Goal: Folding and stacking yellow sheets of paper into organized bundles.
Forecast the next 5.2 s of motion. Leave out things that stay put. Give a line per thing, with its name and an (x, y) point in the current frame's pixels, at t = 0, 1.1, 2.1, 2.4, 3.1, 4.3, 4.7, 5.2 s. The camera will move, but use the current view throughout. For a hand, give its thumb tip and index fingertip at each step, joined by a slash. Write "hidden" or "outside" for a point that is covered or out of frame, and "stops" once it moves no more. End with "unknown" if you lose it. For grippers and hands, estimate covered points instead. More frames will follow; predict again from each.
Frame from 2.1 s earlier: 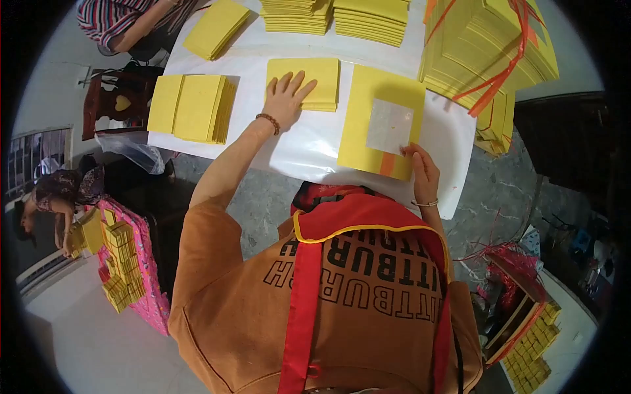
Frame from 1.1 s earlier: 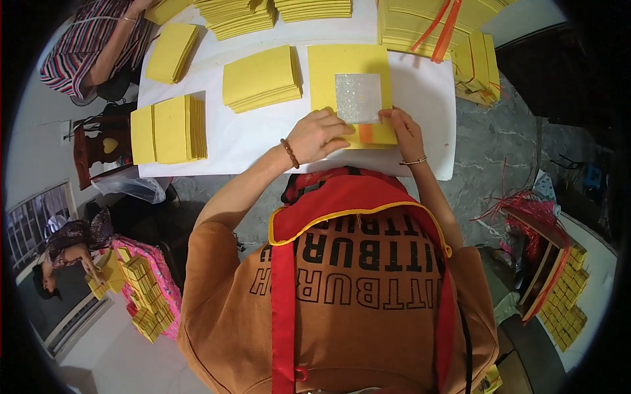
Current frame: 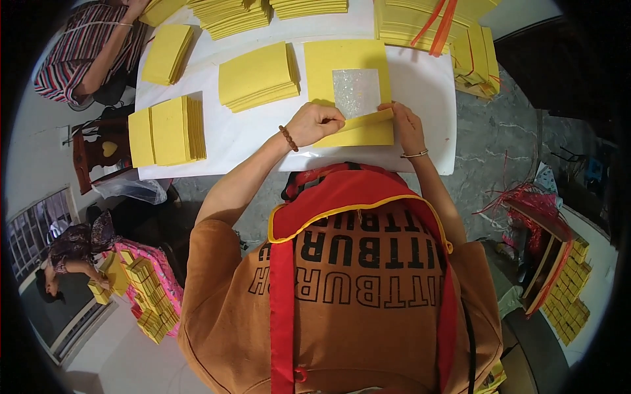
yellow paper sheets with silver foil: (348, 89) (349, 87) (350, 100) (350, 101) (350, 99) (256, 78) (260, 79) (252, 72)
left hand: (340, 124)/(340, 125) (315, 122)/(329, 107) (321, 102)/(311, 109) (319, 105)/(313, 108) (365, 123)/(368, 97) (256, 93)/(263, 74) (264, 102)/(270, 78) (276, 104)/(282, 74)
right hand: (397, 105)/(382, 107) (387, 122)/(384, 110) (378, 114)/(383, 92) (376, 110)/(382, 89) (373, 118)/(383, 96) (423, 105)/(399, 96) (418, 108)/(395, 101) (382, 119)/(379, 110)

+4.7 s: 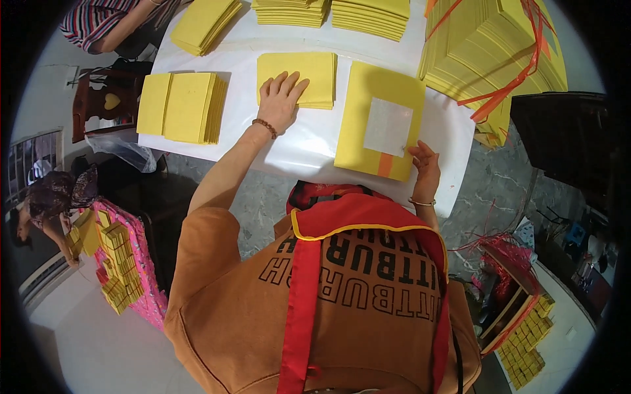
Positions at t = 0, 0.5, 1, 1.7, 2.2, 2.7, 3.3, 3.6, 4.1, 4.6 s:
left hand: (292, 101)/(306, 80) (307, 110)/(325, 83) (365, 163)/(364, 154) (361, 147)/(360, 148) (344, 131)/(362, 126) (349, 138)/(349, 131) (351, 119)/(346, 115) (356, 128)/(349, 106) (381, 149)/(391, 122) (376, 147)/(392, 127)
right hand: (437, 153)/(417, 140) (402, 154)/(402, 145) (404, 152)/(402, 149) (414, 149)/(407, 145) (404, 153)/(405, 144) (398, 157)/(399, 150) (401, 134)/(423, 118) (402, 134)/(421, 119) (387, 152)/(410, 130) (391, 160)/(395, 138)

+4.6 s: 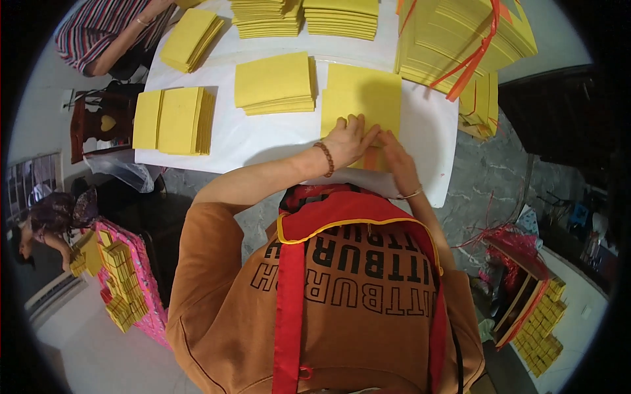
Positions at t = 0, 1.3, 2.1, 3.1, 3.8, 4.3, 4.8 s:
yellow paper sheets with silver foil: (361, 118) (273, 82) (270, 76) stops
yellow paper sheets with silver foil: hidden (361, 116) (362, 115) (363, 112) (360, 112) (358, 118) (358, 150)
left hand: (360, 144)/(374, 124) (277, 108)/(287, 78) (349, 161)/(347, 154) (349, 149)/(346, 148) (346, 138)/(344, 139) (325, 145)/(338, 129) (331, 168)/(335, 159)
right hand: (376, 155)/(377, 133) (389, 146)/(387, 138) (397, 137)/(387, 136) (388, 153)/(389, 137) (385, 147)/(385, 137) (386, 144)/(385, 136) (385, 177)/(381, 168)

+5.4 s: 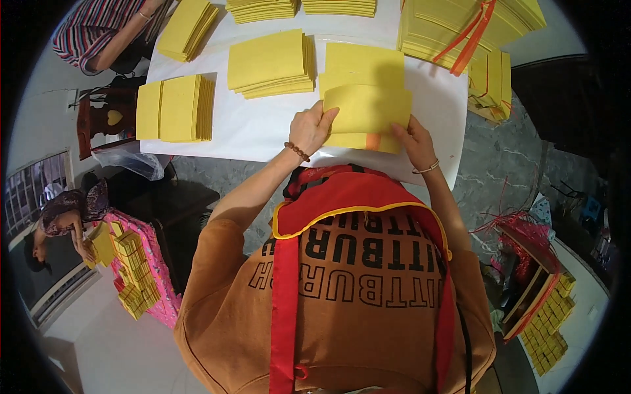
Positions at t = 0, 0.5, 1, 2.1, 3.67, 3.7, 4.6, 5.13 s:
yellow paper sheets with silver foil: (366, 107) (361, 100) (360, 100) (361, 98) (267, 66) (267, 66) (263, 59) (263, 59)
left hand: (336, 110)/(328, 115) (334, 97)/(325, 104) (331, 99)/(319, 95) (368, 125)/(372, 95) (274, 93)/(288, 60) (274, 92)/(288, 58) (346, 132)/(345, 129) (342, 122)/(343, 120)
right hand: (393, 127)/(392, 115) (388, 111)/(395, 95) (386, 111)/(391, 96) (366, 149)/(370, 121) (402, 116)/(401, 108) (403, 116)/(402, 108) (405, 115)/(393, 120) (403, 121)/(396, 117)

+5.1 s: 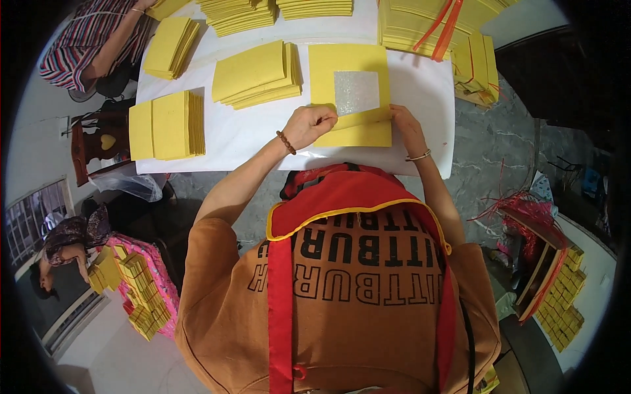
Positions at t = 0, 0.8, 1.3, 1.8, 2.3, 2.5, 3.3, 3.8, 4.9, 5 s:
yellow paper sheets with silver foil: (350, 89) (349, 90) (351, 93) (353, 115) (354, 100) (353, 99) (350, 99) (353, 95) (256, 73) (253, 72)
left hand: (333, 122)/(333, 120) (339, 143)/(348, 131) (313, 118)/(323, 102) (316, 140)/(325, 130) (321, 110)/(316, 110) (322, 107)/(315, 94) (360, 121)/(359, 96) (355, 123)/(364, 100) (257, 98)/(262, 69) (254, 100)/(261, 67)
right hand: (393, 114)/(385, 112) (387, 124)/(382, 113) (384, 118)/(383, 113) (385, 146)/(380, 133) (380, 105)/(387, 96) (378, 107)/(384, 92) (371, 115)/(386, 89) (371, 127)/(370, 104) (395, 103)/(392, 94) (394, 104)/(391, 95)

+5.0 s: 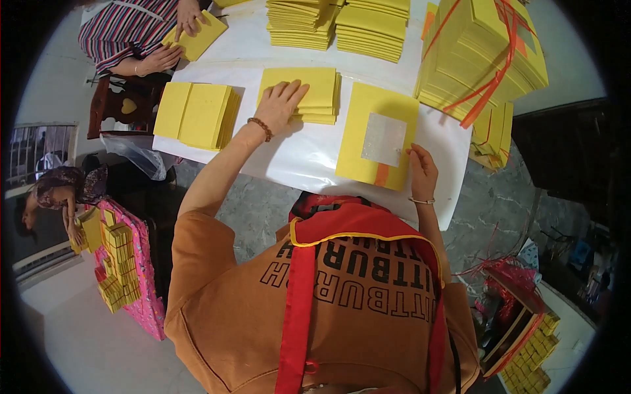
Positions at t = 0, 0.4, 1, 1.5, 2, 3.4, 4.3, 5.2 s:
yellow paper sheets with silver foil: (377, 135) (377, 135) (379, 131) (379, 135) (380, 156) (378, 144) (381, 138) (309, 91)
left hand: (290, 115)/(306, 86) (353, 165)/(361, 151) (363, 158)/(361, 157) (352, 156)/(362, 132) (344, 160)/(357, 151) (383, 163)/(391, 137) (380, 161)/(393, 142) (283, 94)/(262, 90)
right hand: (414, 154)/(413, 145) (401, 161)/(405, 151) (413, 160)/(403, 158) (400, 162)/(401, 156) (406, 182)/(408, 171) (399, 157)/(408, 144) (429, 161)/(422, 150) (324, 98)/(342, 87)

